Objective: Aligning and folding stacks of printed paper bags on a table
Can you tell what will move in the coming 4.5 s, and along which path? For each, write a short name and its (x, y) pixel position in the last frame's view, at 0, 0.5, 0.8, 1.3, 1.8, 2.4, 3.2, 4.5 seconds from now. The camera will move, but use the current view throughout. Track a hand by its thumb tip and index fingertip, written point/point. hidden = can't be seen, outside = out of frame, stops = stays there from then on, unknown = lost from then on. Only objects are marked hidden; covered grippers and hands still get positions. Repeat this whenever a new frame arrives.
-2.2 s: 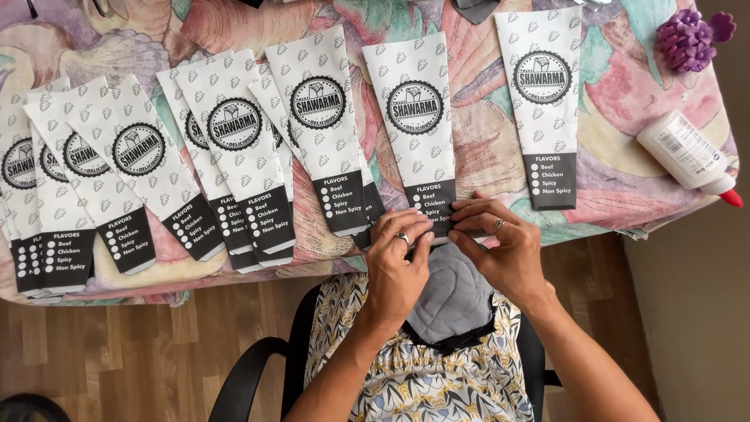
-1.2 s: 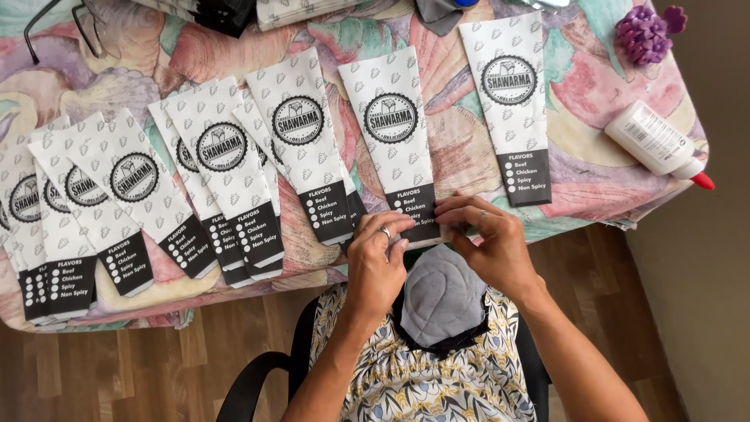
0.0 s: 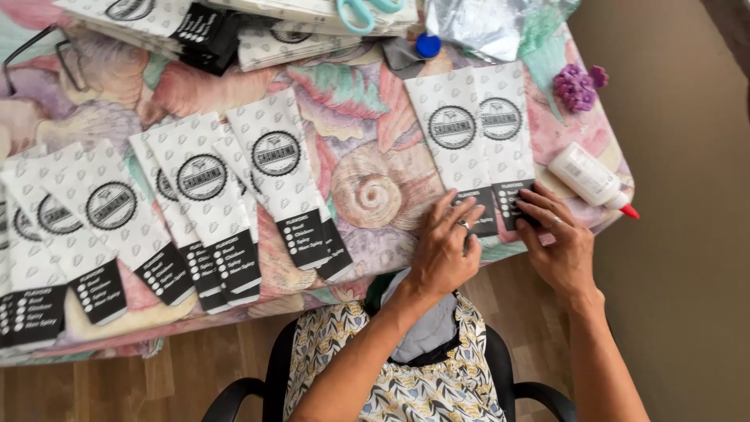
printed shawarma paper bag: (236, 166) (236, 166) (299, 188) (349, 164) (367, 167) (366, 167) (391, 159) (409, 156)
printed shawarma paper bag: (282, 173) (272, 178) (261, 182) stops
left hand: (471, 234)/(483, 206) (286, 253)/(286, 224) (289, 259)/(277, 227) (372, 271)/(376, 255) (385, 277)/(379, 262) (383, 257)/(378, 258) (403, 249)/(414, 223) (301, 276)/(303, 238)
right hand: (518, 218)/(517, 203) (356, 270)/(345, 263) (336, 281)/(327, 270) (379, 257)/(371, 244) (388, 268)/(388, 257) (392, 253)/(397, 256) (470, 230)/(462, 211) (448, 238)/(446, 229)

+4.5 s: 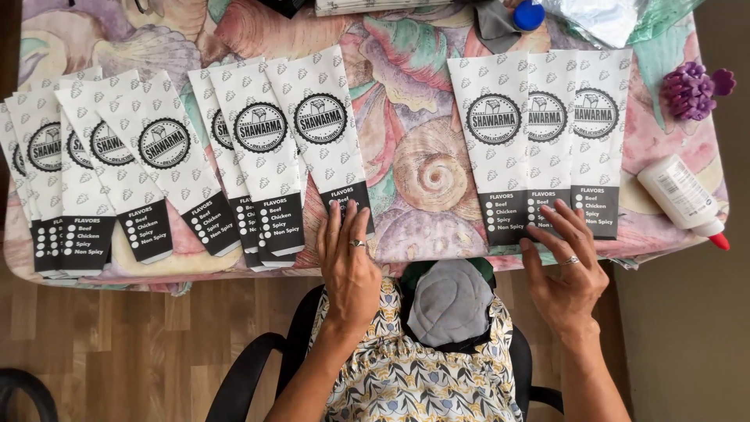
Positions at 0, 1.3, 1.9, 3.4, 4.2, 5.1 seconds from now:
printed shawarma paper bag: (327, 142) (390, 153) (397, 151) (451, 146) stops
printed shawarma paper bag: (265, 150) (265, 150) (265, 150) (296, 152) (404, 146) (404, 152)
left hand: (353, 248)/(366, 211) (390, 250)/(393, 241) (390, 253)/(404, 233) (340, 253)/(347, 200) (415, 256)/(414, 243) (400, 243)/(407, 240)
right hand: (523, 238)/(526, 229) (412, 248)/(416, 249) (440, 240)/(426, 233) (460, 238)/(461, 220) (428, 248)/(425, 236) (426, 245)/(425, 245)

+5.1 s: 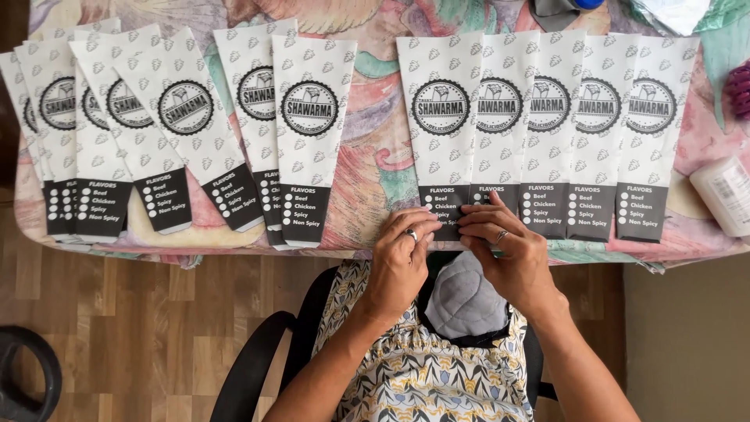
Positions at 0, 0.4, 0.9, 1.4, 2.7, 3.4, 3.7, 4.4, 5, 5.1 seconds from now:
printed shawarma paper bag: (308, 134) (303, 135) (394, 125) stops
printed shawarma paper bag: (259, 120) (259, 120) (259, 120) (259, 120) (255, 126) (328, 131) stops
left hand: (429, 230)/(438, 227) (335, 211)/(333, 176) (401, 215)/(419, 169) (407, 233)/(408, 220) (309, 214)/(299, 184) (356, 231)/(370, 196) (374, 232)/(375, 207) (355, 244)/(351, 236) (344, 230)/(345, 224) (339, 229)/(345, 222)
right hand: (459, 233)/(458, 233) (463, 235)/(445, 228) (469, 238)/(444, 222) (447, 239)/(430, 227) (416, 238)/(400, 232) (417, 241)/(396, 227) (419, 239)/(396, 223) (359, 238)/(360, 233) (370, 233)/(366, 227) (372, 232)/(365, 224)

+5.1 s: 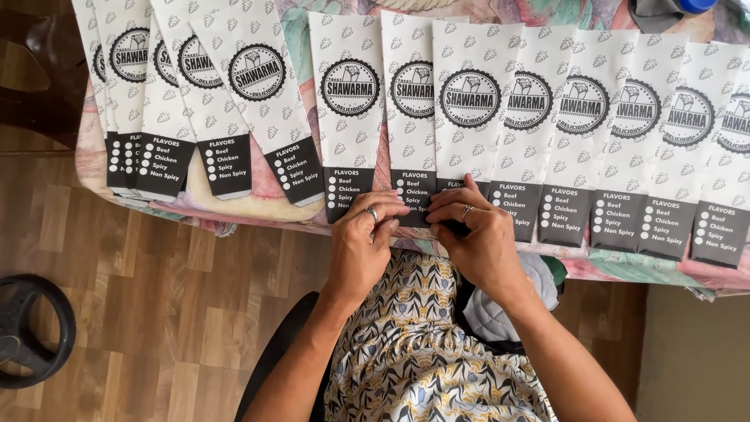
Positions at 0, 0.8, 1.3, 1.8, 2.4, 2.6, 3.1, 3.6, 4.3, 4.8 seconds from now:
printed shawarma paper bag: (350, 114) (350, 114) (350, 111) (365, 106) stops
printed shawarma paper bag: (266, 96) (266, 96) (266, 96) (266, 96) (266, 96) (266, 96) (266, 96) (266, 96) (319, 101) (315, 100)
left hand: (397, 219)/(407, 212) (396, 231)/(424, 211) (353, 214)/(370, 186) (379, 212)/(395, 180) (370, 225)/(368, 216) (366, 221)/(364, 216) (362, 208)/(362, 205) (311, 193)/(325, 178) (322, 203)/(337, 176) (316, 218)/(316, 202)
right hand: (433, 226)/(428, 217) (460, 226)/(458, 212) (415, 223)/(413, 208) (413, 223)/(413, 205) (371, 224)/(376, 214) (372, 222)/(378, 218) (378, 210)/(379, 209) (383, 211)/(373, 206) (385, 214)/(372, 195) (324, 219)/(325, 204)

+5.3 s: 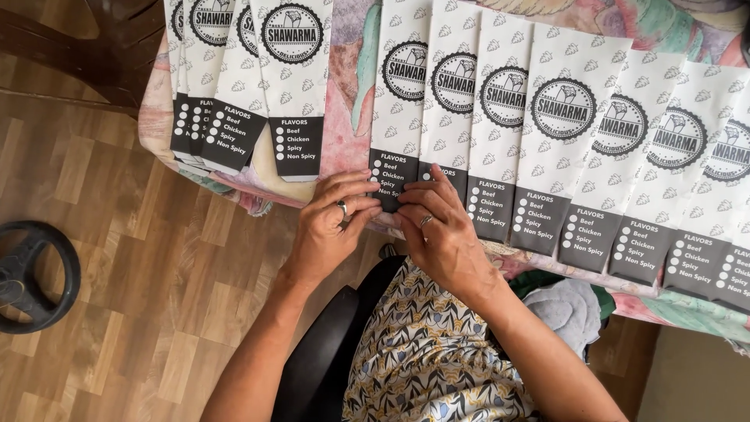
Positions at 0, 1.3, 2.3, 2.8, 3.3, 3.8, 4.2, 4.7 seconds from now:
printed shawarma paper bag: (294, 64) (344, 89) (338, 94) (337, 93) (336, 92) (336, 95) stops
left hand: (381, 205)/(381, 203) (349, 193)/(349, 168) (327, 192)/(323, 191) (318, 187)/(320, 187) (310, 185)/(321, 185) (324, 192)/(320, 182) (267, 169)/(278, 165) (262, 159)/(245, 138)
right hand: (395, 213)/(398, 215) (405, 217)/(388, 198) (339, 199)/(343, 199) (347, 202)/(350, 203) (342, 200)/(345, 196) (348, 202)/(345, 199) (350, 204)/(344, 199) (344, 208)/(331, 206)

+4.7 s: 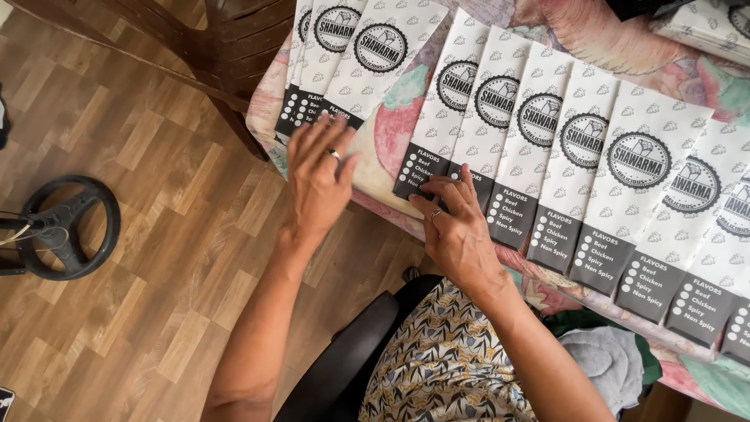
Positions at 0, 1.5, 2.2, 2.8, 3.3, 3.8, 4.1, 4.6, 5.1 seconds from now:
printed shawarma paper bag: (366, 71) (366, 71) (375, 78) (404, 100) (402, 98) stops
left hand: (359, 150)/(353, 128) (391, 189)/(402, 173) (372, 173)/(375, 132) (351, 187)/(356, 158) (350, 187)/(361, 169) (354, 173)/(352, 173) (362, 178)/(352, 172) (338, 168)/(350, 158) (344, 130)/(272, 56)
right hand: (427, 206)/(414, 202) (417, 208)/(422, 204) (416, 209)/(406, 192) (414, 209)/(399, 191) (365, 195)/(368, 189) (372, 187)/(374, 191) (374, 188)/(377, 189) (364, 187)/(374, 179) (375, 188)/(372, 179)

